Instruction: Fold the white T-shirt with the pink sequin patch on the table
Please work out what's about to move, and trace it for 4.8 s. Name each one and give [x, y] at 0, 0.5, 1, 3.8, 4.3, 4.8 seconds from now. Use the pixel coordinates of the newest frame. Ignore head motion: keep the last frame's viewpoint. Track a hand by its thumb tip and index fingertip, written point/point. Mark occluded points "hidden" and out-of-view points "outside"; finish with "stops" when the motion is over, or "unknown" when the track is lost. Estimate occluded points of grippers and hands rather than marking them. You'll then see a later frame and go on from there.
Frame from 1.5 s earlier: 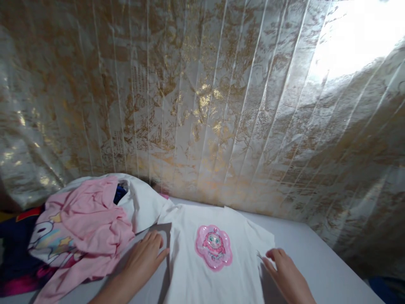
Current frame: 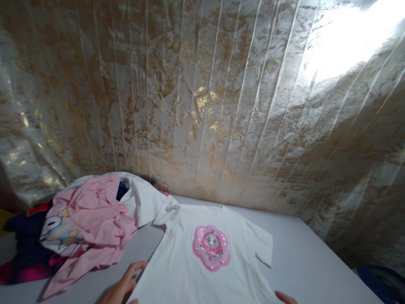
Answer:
left hand: [142, 297]/[150, 268] [179, 217]/[185, 217] [180, 217]/[178, 213] unknown

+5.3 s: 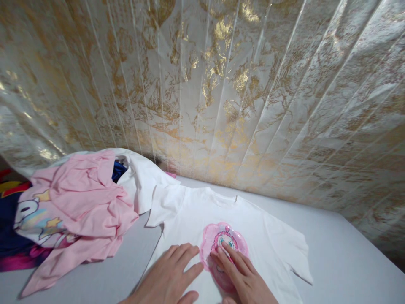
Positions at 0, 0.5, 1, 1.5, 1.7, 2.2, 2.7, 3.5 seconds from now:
left hand: [189, 288]/[203, 269] [188, 287]/[201, 268] [186, 290]/[201, 268] [188, 287]/[204, 269] [191, 287]/[206, 269] [184, 287]/[205, 256] [203, 295]/[214, 284] [205, 294]/[209, 289]
right hand: outside/[217, 254] outside/[214, 257] outside/[213, 259] outside/[218, 251] outside/[219, 250] [223, 290]/[222, 246] outside/[231, 265] outside/[228, 270]

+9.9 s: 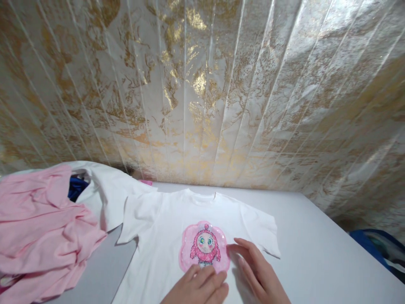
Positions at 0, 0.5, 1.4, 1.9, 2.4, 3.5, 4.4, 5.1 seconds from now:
left hand: [219, 296]/[223, 287] outside/[223, 254] [216, 272]/[221, 239] [228, 294]/[229, 255] [218, 289]/[228, 260] [214, 299]/[225, 256] [206, 278]/[225, 267] [207, 279]/[227, 265]
right hand: [242, 259]/[234, 243] [240, 263]/[233, 241] [241, 264]/[232, 241] [240, 265]/[233, 241] [240, 264]/[233, 240] [244, 263]/[229, 255] [241, 251]/[228, 257] [239, 258]/[226, 254]

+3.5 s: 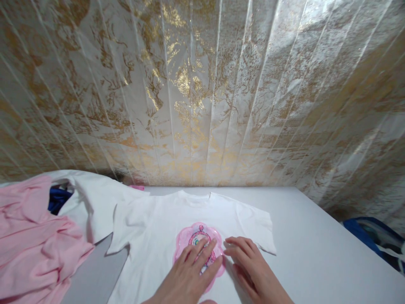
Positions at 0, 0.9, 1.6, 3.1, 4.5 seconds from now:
left hand: [211, 303]/[221, 257] [202, 282]/[221, 269] [203, 283]/[222, 267] outside/[213, 256] outside/[172, 275]
right hand: [239, 264]/[223, 256] [237, 251]/[223, 259] [235, 258]/[221, 255] [235, 255]/[216, 249] outside/[175, 267]

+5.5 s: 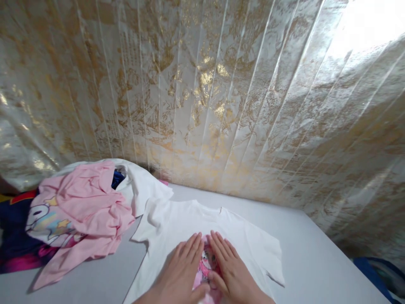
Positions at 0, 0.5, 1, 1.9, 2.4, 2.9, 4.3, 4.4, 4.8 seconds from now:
white T-shirt with pink sequin patch: [209, 260] [206, 262] [205, 261] [206, 261] [206, 257] [208, 255] [212, 243] stops
left hand: [199, 284]/[205, 244] [194, 280]/[193, 239] [189, 285]/[189, 243] [214, 284]/[217, 246] [204, 269]/[200, 236] [176, 238]/[179, 219] [189, 223]/[191, 208] [188, 231]/[187, 214] [187, 229]/[188, 213]
right hand: [208, 276]/[208, 240] [205, 277]/[204, 244] [205, 276]/[203, 240] [218, 277]/[219, 244] [202, 272]/[202, 238] [219, 244]/[219, 225] [251, 213]/[248, 203] [250, 221]/[246, 212] [246, 221]/[243, 212]

